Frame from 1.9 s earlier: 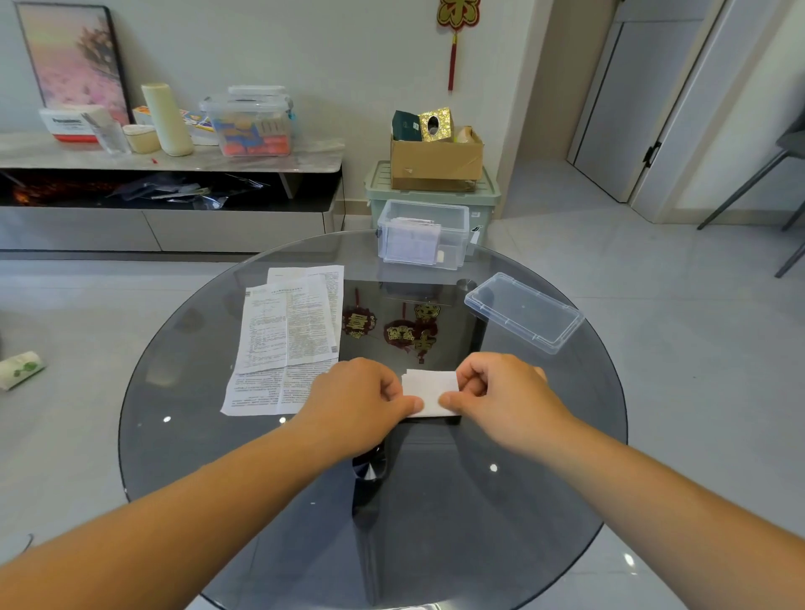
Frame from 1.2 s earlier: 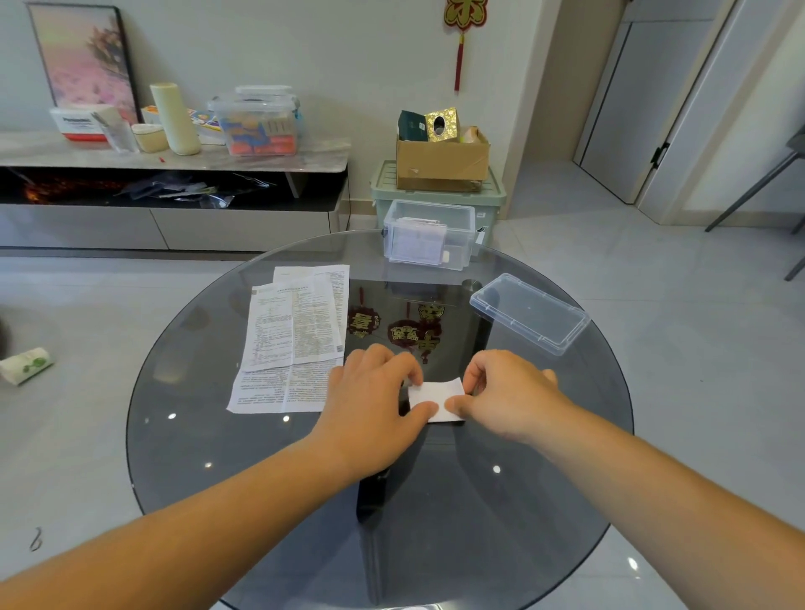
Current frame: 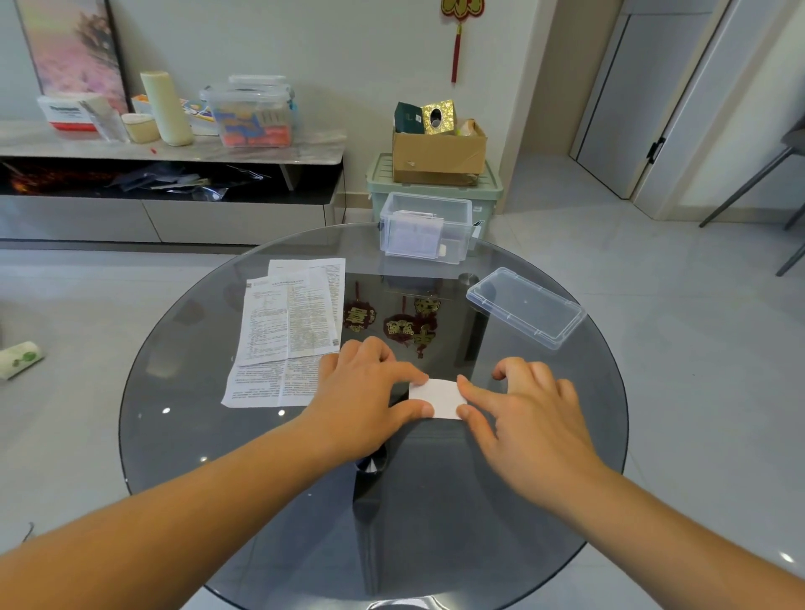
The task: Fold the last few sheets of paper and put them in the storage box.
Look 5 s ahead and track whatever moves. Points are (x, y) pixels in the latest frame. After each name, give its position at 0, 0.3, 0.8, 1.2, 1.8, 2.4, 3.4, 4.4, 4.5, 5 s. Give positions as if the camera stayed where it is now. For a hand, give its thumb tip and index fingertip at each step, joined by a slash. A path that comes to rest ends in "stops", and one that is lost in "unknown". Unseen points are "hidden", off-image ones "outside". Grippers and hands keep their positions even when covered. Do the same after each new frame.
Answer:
folded white paper: (436, 399) (437, 398) (438, 398) (431, 309) (432, 191) (423, 201) (428, 205) hidden hidden hidden
left hand: (434, 400)/(429, 363) (428, 400)/(430, 368) (434, 410)/(432, 379) (423, 300)/(432, 289) (428, 247)/(424, 211) (424, 252)/(429, 215) (425, 247)/(433, 208) (419, 240)/(415, 177) (410, 235)/(397, 179) (326, 397)/(314, 332)
right hand: (461, 406)/(454, 375) (448, 402)/(447, 378) (431, 406)/(437, 387) (430, 299)/(434, 302) (437, 186)/(435, 188) (430, 195)/(425, 199) (435, 193)/(426, 196) (443, 192)/(437, 186) (446, 194)/(438, 188) (360, 379)/(351, 357)

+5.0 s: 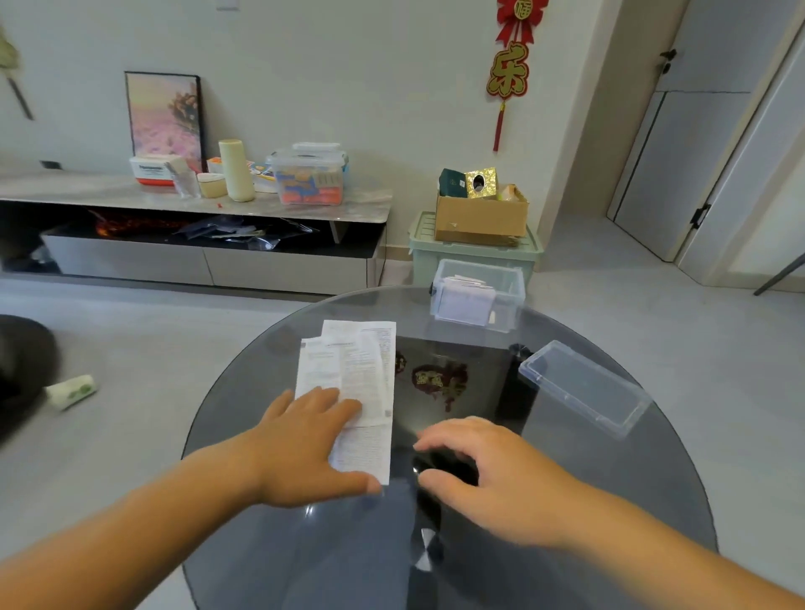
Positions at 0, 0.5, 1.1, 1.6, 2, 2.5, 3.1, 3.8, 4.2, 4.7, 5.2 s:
small printed paper sheet: (340, 375) (371, 413) (454, 455) (463, 449) (456, 443) (460, 451) (463, 445) (482, 420) (474, 465) (471, 454) (470, 448)
left hand: (382, 480)/(368, 402) (392, 501)/(405, 467) (460, 549)/(480, 504) (435, 450)/(429, 444) (451, 444)/(415, 394) (446, 468)/(437, 416) (448, 472)/(439, 420) (477, 424)/(463, 401) (455, 417)/(459, 449) (480, 455)/(455, 485) (469, 461)/(438, 457)
right hand: (421, 466)/(409, 437) (447, 499)/(439, 463) (479, 515)/(477, 501) (495, 447)/(502, 442) (469, 443)/(478, 404) (479, 462)/(486, 418) (491, 427)/(521, 403) (514, 391)/(517, 404) (492, 439)/(498, 410) (492, 481)/(485, 479) (474, 454)/(493, 413)

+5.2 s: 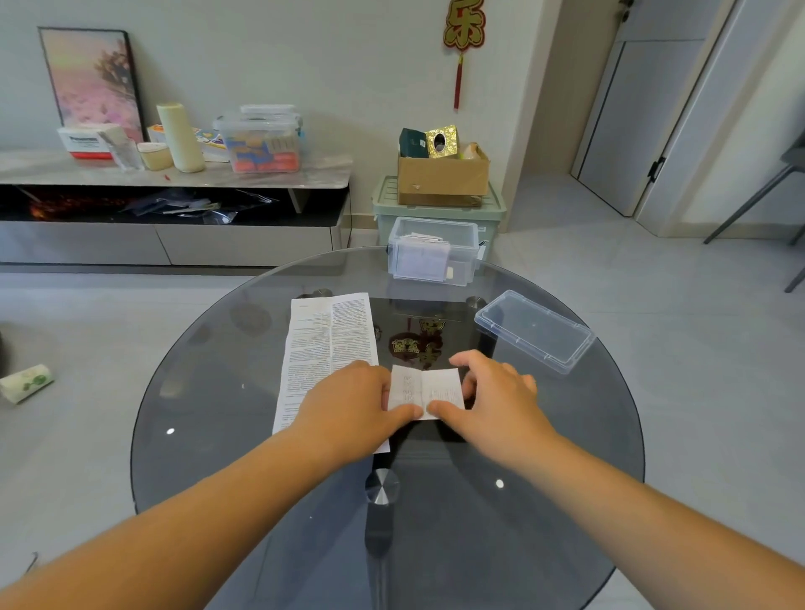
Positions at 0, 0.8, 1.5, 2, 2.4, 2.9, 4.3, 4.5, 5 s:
small printed paper sheet: (425, 392) (424, 398) (428, 400) (428, 409) (434, 407) (443, 401) (453, 415) stops
left hand: (423, 403)/(394, 403) (412, 406)/(408, 374) (440, 435)/(416, 384) (429, 385)/(419, 376) (414, 389)/(423, 393) (417, 379)/(425, 391) (459, 425)/(433, 392) (458, 431)/(438, 400) (453, 414)/(442, 382)
right hand: (428, 397)/(446, 358) (454, 399)/(443, 364) (438, 421)/(431, 412) (438, 465)/(438, 410) (429, 460)/(440, 411) (430, 452)/(442, 400) (453, 424)/(464, 389) (453, 436)/(460, 402) (450, 402)/(458, 402)

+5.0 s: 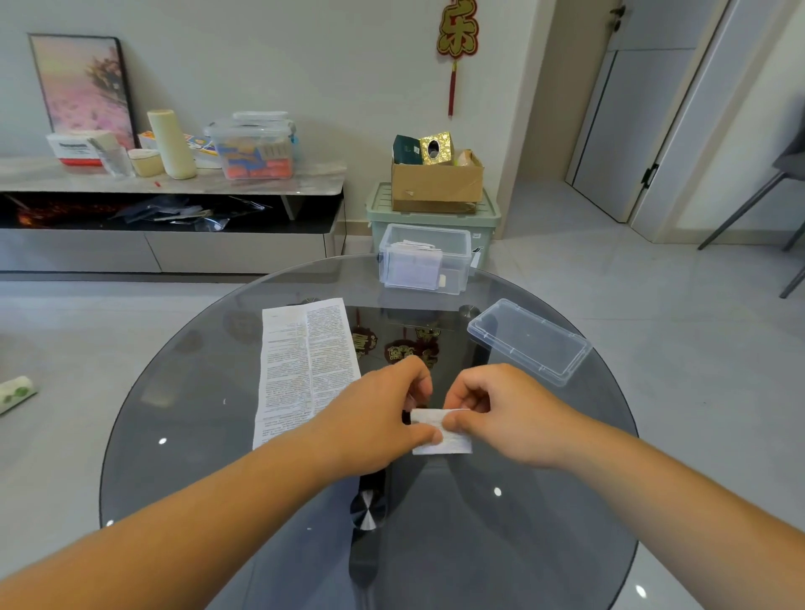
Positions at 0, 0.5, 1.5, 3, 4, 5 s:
small printed paper sheet: (441, 430) (443, 211) (424, 232) hidden hidden hidden
long printed paper sheet: (308, 375) (308, 375) (308, 375) (308, 375) (328, 392) (397, 424)
left hand: (444, 431)/(432, 396) (427, 253)/(408, 214) (430, 281)/(428, 248) (431, 277)/(431, 233) (354, 445)/(346, 392) (381, 428)/(377, 461)
right hand: (441, 418)/(448, 418) (447, 207)/(449, 212) (428, 227)/(428, 234) (439, 218)/(427, 243) (368, 457)/(358, 398) (412, 562)/(406, 416)

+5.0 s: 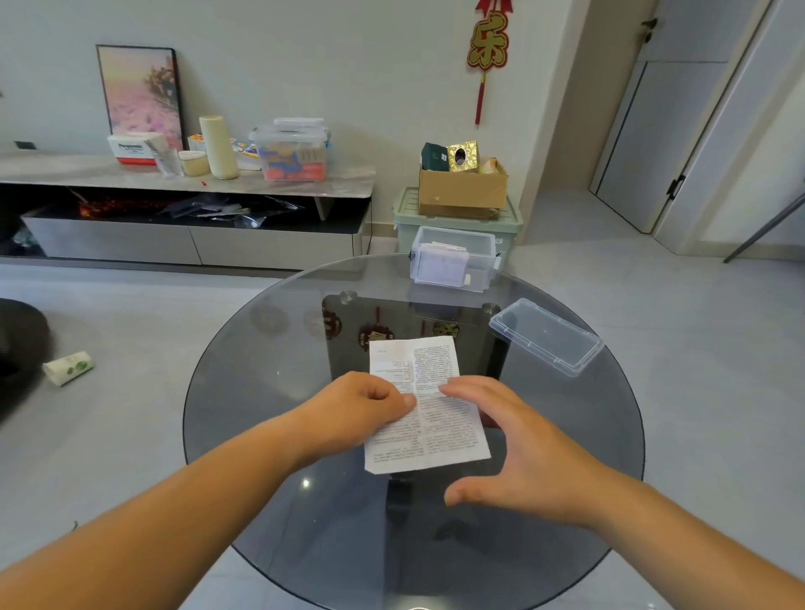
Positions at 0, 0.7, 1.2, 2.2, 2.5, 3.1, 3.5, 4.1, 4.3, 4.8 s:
long printed paper sheet: (423, 404) (425, 397) (421, 386) (425, 407) (422, 413) (432, 401) (433, 408) (436, 411) (443, 413) (442, 415)
left hand: (415, 398)/(410, 426) (424, 381)/(408, 363) (418, 406)/(383, 338) (423, 449)/(421, 404) (416, 440)/(419, 402) (407, 385)/(412, 401) (426, 425)/(399, 409) (429, 408)/(395, 358) (426, 409)/(426, 356) (432, 425)/(426, 384)
right hand: (441, 499)/(438, 387) (450, 367)/(458, 343) (441, 396)/(452, 391) (435, 445)/(426, 405) (436, 469)/(435, 434) (430, 458)/(438, 409) (461, 399)/(464, 427) (438, 411)/(456, 372) (451, 413)/(467, 370) (480, 415)/(477, 375)

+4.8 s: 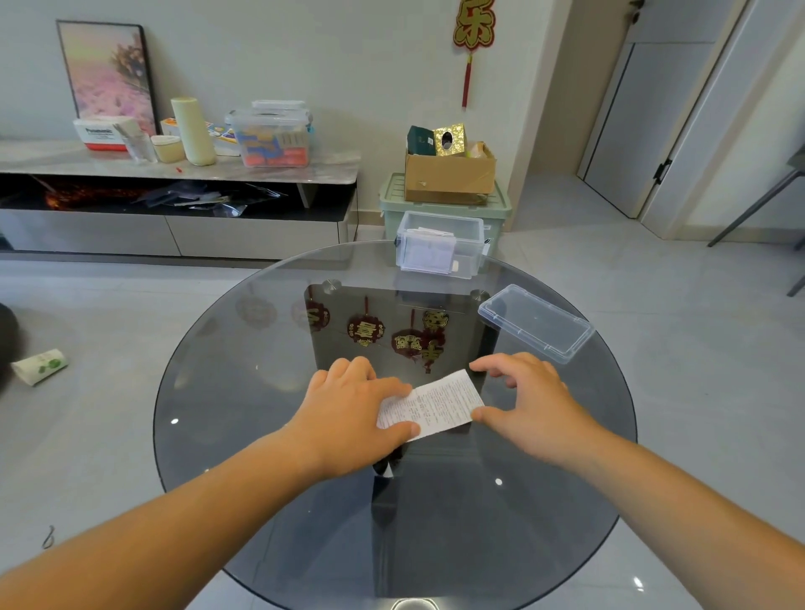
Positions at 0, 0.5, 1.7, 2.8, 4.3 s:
long printed paper sheet: (431, 406) (423, 433) (432, 406) (434, 405) (442, 403)
left hand: (420, 417)/(413, 375) (425, 444)/(411, 407) (418, 407)/(410, 423) (442, 405)/(424, 390) (440, 401)/(435, 393)
right hand: (469, 406)/(466, 364) (426, 440)/(417, 412) (433, 446)/(424, 402) (443, 391)/(440, 380) (457, 396)/(454, 414)

